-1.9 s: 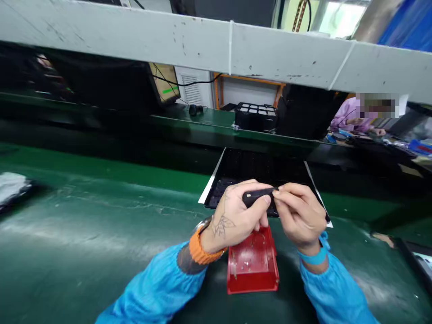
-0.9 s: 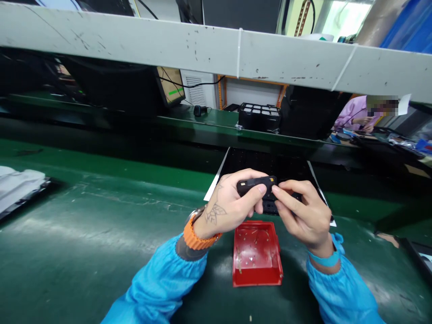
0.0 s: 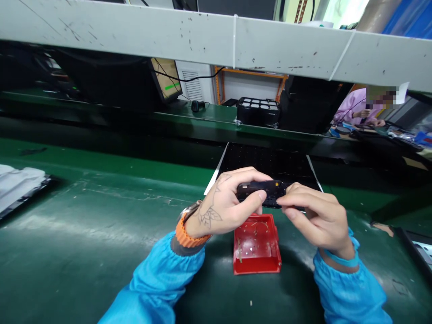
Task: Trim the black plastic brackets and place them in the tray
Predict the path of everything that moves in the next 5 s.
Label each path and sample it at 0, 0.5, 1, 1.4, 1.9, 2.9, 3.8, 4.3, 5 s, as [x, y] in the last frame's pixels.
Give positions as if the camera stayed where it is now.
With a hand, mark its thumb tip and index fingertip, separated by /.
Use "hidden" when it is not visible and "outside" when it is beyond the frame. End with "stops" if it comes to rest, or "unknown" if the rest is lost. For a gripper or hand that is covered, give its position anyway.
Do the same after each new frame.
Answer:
black plastic bracket: [261, 193] [272, 188] [273, 187] [272, 188] [273, 194] [272, 193] [274, 196] [273, 188] [273, 190]
left hand: [267, 192]/[272, 187] [285, 193]/[282, 190] [273, 190]/[285, 188] [270, 191]/[281, 191] [276, 197]/[286, 200] [275, 197]/[284, 198] [278, 204]/[291, 200] [273, 194]/[285, 185] [277, 196]/[286, 190]
right hand: [286, 208]/[277, 208] [287, 191]/[281, 189] [283, 191]/[270, 186] [278, 194]/[267, 188] [281, 195]/[269, 194] [282, 194]/[269, 195] [284, 195]/[274, 195] [278, 198]/[267, 188] [281, 200]/[269, 193]

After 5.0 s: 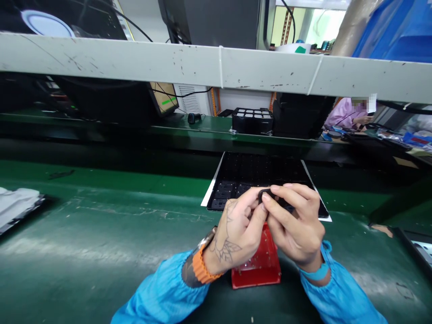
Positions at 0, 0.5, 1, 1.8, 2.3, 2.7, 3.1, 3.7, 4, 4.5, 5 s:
black plastic bracket: [265, 197] [267, 198] [266, 197] [269, 202] [270, 202] [269, 201] [270, 205] [268, 203] [270, 204] [269, 201] [252, 178]
left hand: [269, 203]/[278, 197] [269, 203]/[281, 196] [265, 202]/[279, 192] [272, 207]/[284, 198] [271, 208]/[283, 201] [270, 209]/[282, 200] [272, 210]/[286, 201] [270, 209]/[281, 201] [272, 210]/[284, 203] [274, 206]/[284, 201] [250, 178]/[248, 160]
right hand: [273, 207]/[260, 201] [276, 208]/[263, 200] [274, 205]/[262, 200] [276, 203]/[268, 204] [277, 205]/[268, 205] [277, 205]/[266, 204] [279, 206]/[268, 206] [276, 205]/[265, 203] [277, 205]/[269, 204] [278, 204]/[268, 207] [273, 228]/[277, 239]

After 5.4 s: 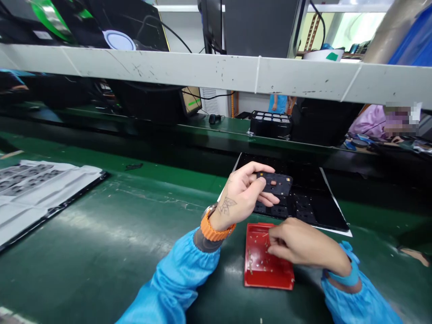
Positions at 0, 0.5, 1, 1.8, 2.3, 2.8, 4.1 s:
black plastic bracket: [274, 184] [277, 189] [286, 199] [285, 198] [282, 198] [278, 197] [282, 199]
left hand: [273, 181]/[272, 172] [278, 178]/[275, 177] [288, 190]/[285, 186] [293, 194]/[285, 186] [292, 191]/[289, 182] [289, 194]/[288, 182] [289, 195]/[289, 185]
right hand: [272, 247]/[280, 254] [281, 238]/[294, 248] [294, 198]/[291, 192] [296, 193]/[296, 183] [300, 196]/[295, 195] [297, 200]/[286, 185] [296, 202]/[299, 188]

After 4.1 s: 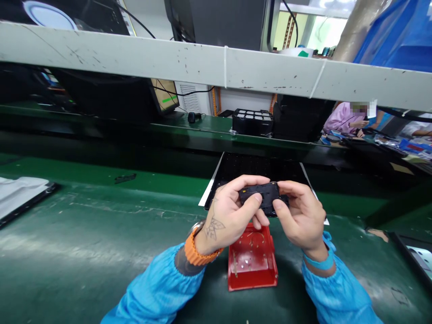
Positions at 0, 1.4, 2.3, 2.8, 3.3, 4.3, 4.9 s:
black plastic bracket: [261, 198] [267, 197] [266, 194] [263, 209] [272, 210] [263, 218] [265, 213]
left hand: [267, 194]/[268, 183] [264, 187]/[269, 184] [267, 186]/[262, 181] [265, 203]/[270, 192] [272, 217]/[279, 197] [269, 205]/[272, 202] [268, 206]/[273, 200]
right hand: [275, 200]/[277, 186] [277, 193]/[276, 189] [274, 192]/[279, 193] [269, 203]/[269, 206] [275, 214]/[275, 219] [273, 210]/[272, 213] [270, 206]/[278, 211]

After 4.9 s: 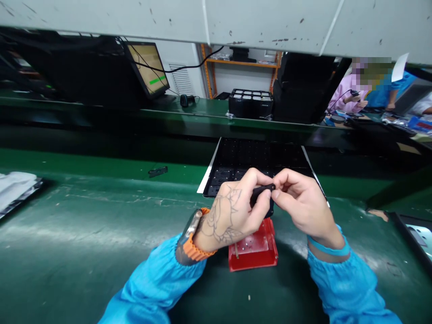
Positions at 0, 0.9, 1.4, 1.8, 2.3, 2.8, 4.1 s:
black plastic bracket: [263, 199] [270, 197] [264, 197] [270, 192] [258, 177] [260, 180] [268, 186]
left hand: [267, 191]/[272, 185] [270, 195]/[280, 188] [265, 193]/[275, 187] [267, 196]/[272, 192] [258, 177]/[263, 169] [258, 181]/[266, 173] [266, 189]/[271, 182]
right hand: [269, 192]/[277, 197] [272, 187]/[275, 196] [269, 186]/[272, 194] [273, 189]/[270, 195] [270, 182]/[264, 183] [267, 199]/[273, 206] [273, 186]/[274, 193]

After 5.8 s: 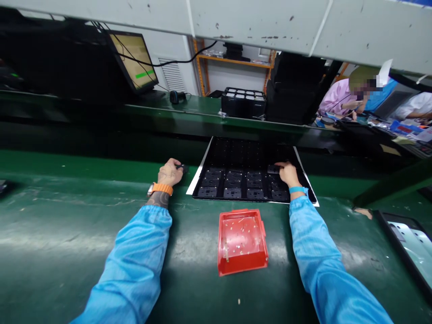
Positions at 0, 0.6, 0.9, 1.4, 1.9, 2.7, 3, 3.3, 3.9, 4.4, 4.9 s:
black plastic bracket: [180, 167] [232, 167] [242, 178] [239, 181] [234, 189] [233, 195] stops
left hand: [184, 169]/[182, 165] [234, 167]/[232, 152] [243, 177]/[242, 163] [246, 181]/[247, 168] [246, 186]/[256, 178] [245, 192]/[258, 187] [245, 190]/[256, 184] stops
right hand: [273, 166]/[275, 162] [272, 157]/[268, 158] [251, 177]/[247, 170] [257, 178]/[250, 172] [257, 185]/[246, 183] [256, 188]/[245, 192] [256, 189]/[247, 194] [257, 189]/[248, 190] [257, 191]/[247, 191] [258, 191]/[249, 193] [259, 192]/[252, 192]

